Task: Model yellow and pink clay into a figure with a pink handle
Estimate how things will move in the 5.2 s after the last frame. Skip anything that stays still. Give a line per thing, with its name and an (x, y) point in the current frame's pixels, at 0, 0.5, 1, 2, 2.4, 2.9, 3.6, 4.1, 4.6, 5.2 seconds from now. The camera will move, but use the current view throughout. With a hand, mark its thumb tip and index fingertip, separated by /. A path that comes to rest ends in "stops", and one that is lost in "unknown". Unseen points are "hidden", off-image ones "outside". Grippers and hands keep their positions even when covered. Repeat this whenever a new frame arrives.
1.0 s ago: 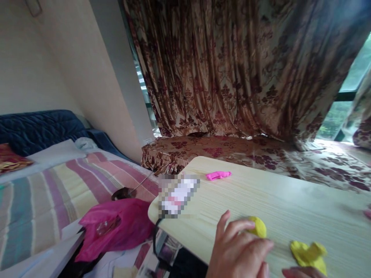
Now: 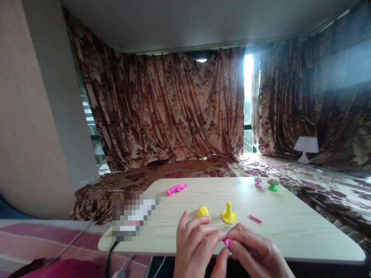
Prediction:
small flat pink clay piece: (227, 242) (228, 242) (227, 241) (227, 241) (228, 242) (228, 241) (230, 248) (228, 250) (230, 249) (229, 244)
left hand: (215, 243)/(226, 238) (223, 246)/(227, 240) (220, 240)/(222, 246) (227, 245)/(228, 249) (224, 242)/(228, 259) (227, 245)/(229, 250) (223, 243)/(226, 252) (220, 240)/(223, 268) (225, 246)/(229, 255) (226, 246)/(228, 257)
right hand: (230, 244)/(221, 250) (233, 243)/(226, 247) (234, 242)/(228, 234) (233, 244)/(228, 251) (231, 245)/(228, 251) (231, 243)/(229, 251) (231, 253)/(224, 253) (229, 254)/(224, 259) (229, 254)/(224, 249) (231, 241)/(228, 248)

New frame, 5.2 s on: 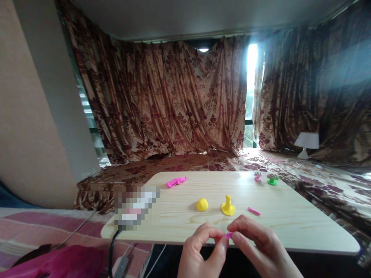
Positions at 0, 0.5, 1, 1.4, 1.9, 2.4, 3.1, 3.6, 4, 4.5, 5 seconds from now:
small flat pink clay piece: (229, 235) (229, 236) (229, 238) (230, 242) (231, 242) (226, 241) (229, 233) (237, 227) (233, 228) (236, 223) (234, 225)
left hand: (226, 236)/(228, 246) (227, 235)/(227, 245) (225, 234)/(225, 248) (223, 235)/(226, 253) (226, 240)/(228, 250) (227, 243)/(227, 253) (217, 229)/(222, 230) (228, 234)/(237, 231) (228, 235)/(237, 232) (232, 219)/(239, 227) (231, 223)/(235, 230)
right hand: (232, 232)/(229, 238) (232, 233)/(231, 245) (234, 239)/(227, 229) (230, 244)/(225, 246) (232, 244)/(225, 236) (231, 239)/(232, 252) (231, 229)/(231, 234) (244, 225)/(236, 224) (250, 237)/(232, 229) (256, 238)/(236, 224) (242, 224)/(239, 228)

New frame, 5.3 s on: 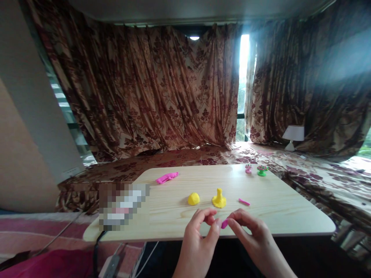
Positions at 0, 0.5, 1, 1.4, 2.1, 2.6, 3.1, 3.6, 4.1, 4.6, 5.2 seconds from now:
small flat pink clay piece: (225, 224) (224, 227) (224, 228) (225, 226) (227, 224) (228, 225) (227, 230) (207, 217) stops
left hand: (220, 220)/(220, 214) (221, 223)/(223, 230) (222, 222)/(224, 229) (221, 221)/(226, 228) (226, 227)/(232, 228) (224, 225)/(229, 233) (225, 226)/(228, 232) (204, 214)/(206, 211) (187, 221)/(184, 211) (192, 227)/(183, 211) (191, 226)/(185, 211)
right hand: (229, 220)/(229, 230) (228, 225)/(226, 233) (228, 224)/(229, 236) (228, 225)/(225, 236) (230, 222)/(229, 234) (229, 226)/(228, 237) (231, 221)/(229, 224) (242, 207)/(238, 207) (242, 234)/(237, 212) (241, 229)/(235, 208) (240, 222)/(233, 206)

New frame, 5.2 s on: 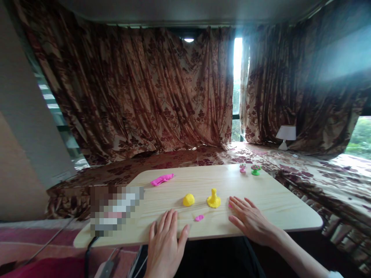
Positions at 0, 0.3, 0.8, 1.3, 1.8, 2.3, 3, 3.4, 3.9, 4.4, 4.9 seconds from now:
thin pink clay stick: (231, 205) (229, 209) (226, 207) (239, 228) (237, 223) (234, 220) (232, 222) (223, 223) (228, 223) (225, 219) (224, 220)
left hand: (184, 227)/(178, 212) (185, 227)/(179, 212) (184, 227)/(178, 212) (224, 223)/(229, 215) (228, 223)/(233, 227) (229, 222)/(232, 222) (220, 228)/(228, 224) (213, 227)/(221, 221) (208, 224)/(215, 220) (208, 226)/(216, 222) (209, 229)/(219, 224)
right hand: (232, 221)/(226, 205) (234, 231)/(227, 209) (231, 228)/(223, 208) (244, 222)/(234, 212) (245, 219)/(241, 222) (248, 227)/(232, 218) (244, 234)/(224, 220) (231, 232)/(218, 224) (231, 234)/(219, 224) (226, 231)/(218, 222) (227, 232)/(218, 223)

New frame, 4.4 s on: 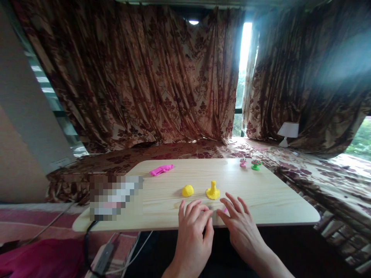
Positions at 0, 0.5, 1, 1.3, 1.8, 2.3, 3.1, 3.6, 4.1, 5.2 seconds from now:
small flat pink clay piece: (200, 210) (200, 210) (200, 210) (200, 210) (200, 210) (200, 210) (200, 210) (201, 209) (213, 205) (218, 207)
thin pink clay stick: (225, 212) (224, 212) (228, 218) (231, 222) (231, 220) (235, 215) (227, 213) (220, 210) (216, 212) (218, 216)
left hand: (208, 218)/(216, 215) (209, 221)/(219, 217) (220, 218)/(227, 219) (220, 219)/(226, 224) (219, 214)/(228, 216) (228, 221)/(234, 221) (206, 208)/(210, 207) (200, 209)/(201, 213) (209, 202)/(211, 207) (216, 207)/(220, 208)
right hand: (226, 223)/(218, 215) (227, 224)/(217, 215) (240, 230)/(219, 218) (241, 225)/(236, 220) (241, 213)/(232, 216) (257, 227)/(233, 214) (229, 217)/(225, 218) (222, 217)/(220, 227) (216, 212)/(215, 223) (219, 211)/(217, 224)

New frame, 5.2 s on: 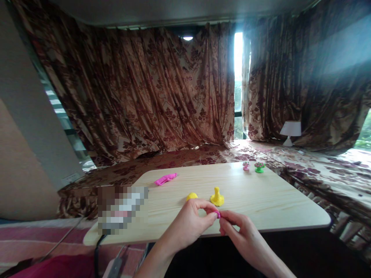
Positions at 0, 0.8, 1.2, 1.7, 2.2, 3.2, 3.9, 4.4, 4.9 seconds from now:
small flat pink clay piece: (218, 214) (216, 208) (213, 200) (214, 202) (205, 203) (157, 193) (124, 206) (95, 218) (116, 213)
thin pink clay stick: (220, 222) (221, 226) (218, 219) (217, 217) (210, 215) (162, 198) (132, 209) (107, 217) (127, 213)
long pink clay lump: (166, 179) (166, 179) (166, 179) (166, 179) (166, 179) (166, 179) (161, 182) (164, 183) (160, 192)
left hand: (218, 213)/(222, 215) (218, 197)/(221, 210) (212, 207)/(214, 206) (210, 210)/(213, 205) (211, 213)/(214, 211) (164, 201)/(168, 200) unknown
right hand: (221, 217)/(220, 230) (220, 213)/(216, 223) (218, 209)/(212, 212) (217, 210)/(211, 211) (213, 221)/(214, 217) (177, 205)/(178, 210) (152, 176)/(154, 173) (154, 181)/(155, 179) (151, 193)/(153, 189)

